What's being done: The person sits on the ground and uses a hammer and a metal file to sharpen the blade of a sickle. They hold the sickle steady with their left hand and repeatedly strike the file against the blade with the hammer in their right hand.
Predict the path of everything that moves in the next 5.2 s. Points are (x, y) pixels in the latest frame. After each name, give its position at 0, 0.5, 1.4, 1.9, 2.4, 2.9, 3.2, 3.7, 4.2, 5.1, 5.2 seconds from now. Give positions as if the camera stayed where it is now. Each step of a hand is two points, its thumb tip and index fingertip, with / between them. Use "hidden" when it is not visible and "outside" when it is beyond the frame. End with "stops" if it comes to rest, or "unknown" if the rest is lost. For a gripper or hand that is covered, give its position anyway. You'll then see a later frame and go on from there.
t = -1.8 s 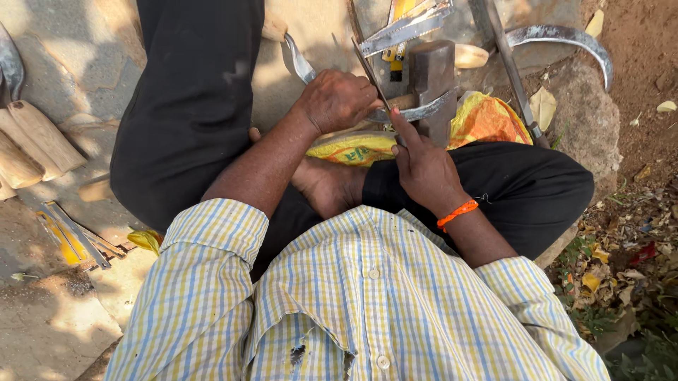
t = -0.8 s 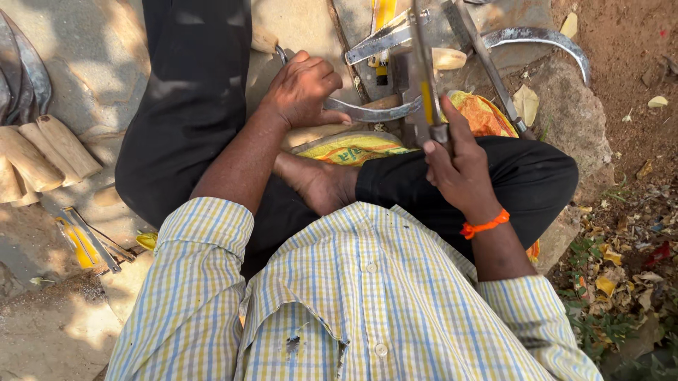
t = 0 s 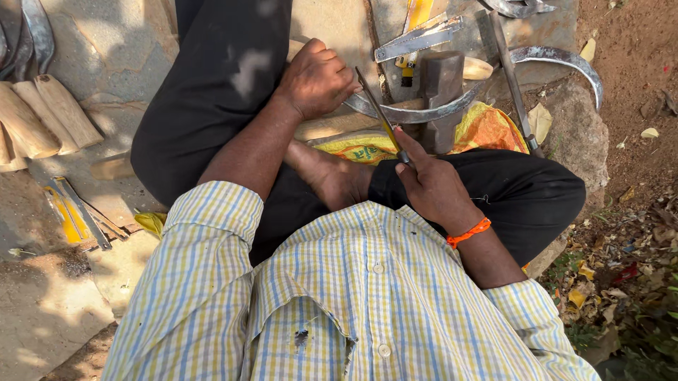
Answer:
metal file with yellow label and wooden handle: (393, 138) (393, 118) (376, 112) (385, 137) (390, 150) (379, 127) (388, 144) (396, 146) (393, 148) (382, 129) (370, 98)
sickle with wooden handle: (376, 110) (378, 112) (381, 114) (383, 119) (388, 120) (382, 118) (385, 114) (374, 113) (384, 117) stops
left hand: (359, 91)/(344, 84) (363, 96)/(345, 88) (363, 100)/(345, 92) (361, 101)/(341, 96) (363, 103)/(345, 95) (362, 101)/(344, 95) (362, 98)/(347, 89) (361, 96)/(342, 93) (363, 102)/(343, 95) (366, 106)/(349, 99) (366, 103)/(349, 97)
right hand: (399, 169)/(400, 127) (399, 154)/(399, 114) (385, 155)/(388, 114) (394, 179)/(393, 137) (395, 183)/(396, 144) (388, 166)/(387, 128) (397, 179)/(396, 141) (409, 181)/(404, 139) (397, 183)/(395, 143) (391, 169)/(390, 131) (381, 144)/(381, 106)

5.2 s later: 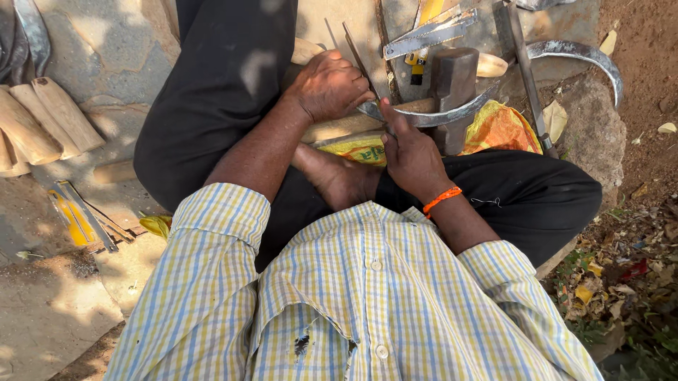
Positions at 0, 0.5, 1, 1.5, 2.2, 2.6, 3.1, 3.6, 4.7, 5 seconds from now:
metal file with yellow label and wooden handle: (376, 95) (379, 104) (403, 118) (400, 142) (381, 93) (378, 97) (377, 100) (393, 129) (393, 113) (407, 154)
right hand: (387, 142)/(387, 104) (384, 144)/(386, 103) (411, 161)/(413, 119) (404, 178)/(406, 137) (392, 143)/(394, 102) (392, 146)/(392, 108) (384, 142)/(385, 101) (398, 170)/(401, 129) (402, 155)/(404, 114) (413, 186)/(413, 144)

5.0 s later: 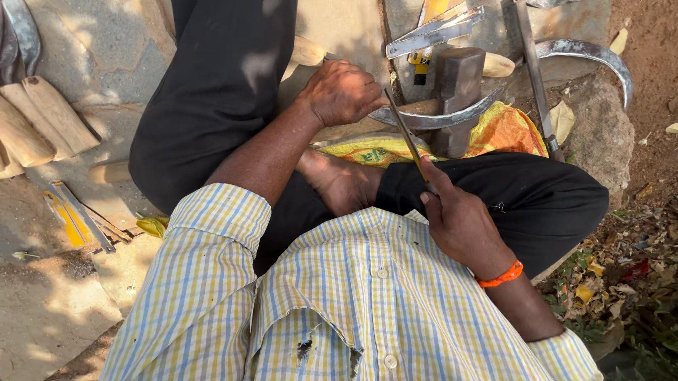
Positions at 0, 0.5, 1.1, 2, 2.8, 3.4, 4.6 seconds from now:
metal file with yellow label and wooden handle: (415, 159) (403, 132) (394, 115) (403, 118) (394, 107) (414, 157) (397, 125)
right hand: (421, 191)/(421, 149) (411, 173)/(412, 134) (400, 157)/(403, 116) (411, 160)/(411, 116) (401, 149)/(403, 107) (422, 198)/(423, 155) (403, 172)/(407, 131)

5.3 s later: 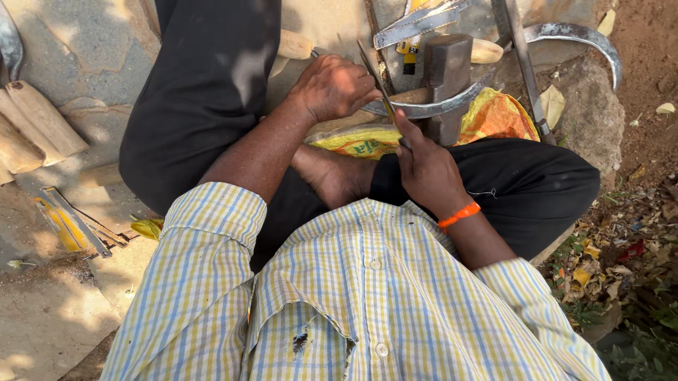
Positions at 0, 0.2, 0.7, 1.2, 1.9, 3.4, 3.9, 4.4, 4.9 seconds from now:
metal file with yellow label and wooden handle: (390, 110) (416, 107) (408, 130) (417, 147) (389, 104) (405, 145) (388, 106) (396, 106) (392, 100)
right hand: (399, 150)/(400, 110) (426, 151)/(430, 106) (417, 174)/(417, 129) (426, 193)/(426, 148) (398, 150)/(400, 106) (414, 187)/(413, 147) (399, 149)/(399, 111) (411, 156)/(408, 115) (402, 144)/(402, 102)

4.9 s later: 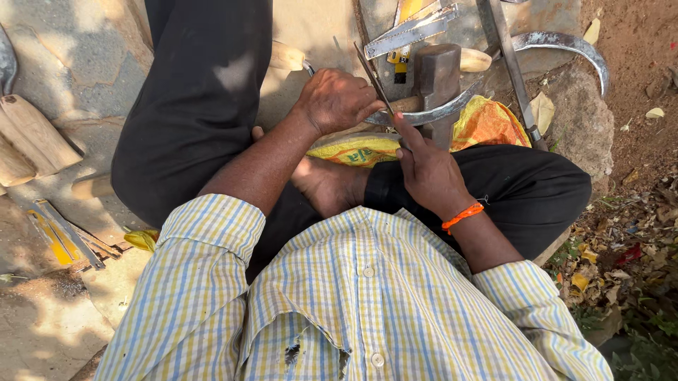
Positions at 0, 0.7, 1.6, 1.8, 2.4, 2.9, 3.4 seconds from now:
metal file with yellow label and wooden handle: (389, 109) (421, 155) (566, 1) outside outside (612, 27) (528, 56)
sickle with wooden handle: (374, 117) (373, 115) (369, 128) (369, 128) (346, 103) (467, 92) (430, 192)
left hand: (382, 106)/(359, 103) (385, 102)/(360, 101) (181, 43)/(157, 17) (135, 99)/(98, 88) (263, 41)/(269, 36) (341, 104)/(334, 73) (349, 236)/(345, 216)
right hand: (399, 151)/(398, 111) (435, 194)/(434, 150) (525, 73)/(554, 27) (514, 48)/(542, 9) (523, 49)/(576, 17) (568, 68)/(594, 40) (518, 108)/(509, 74)

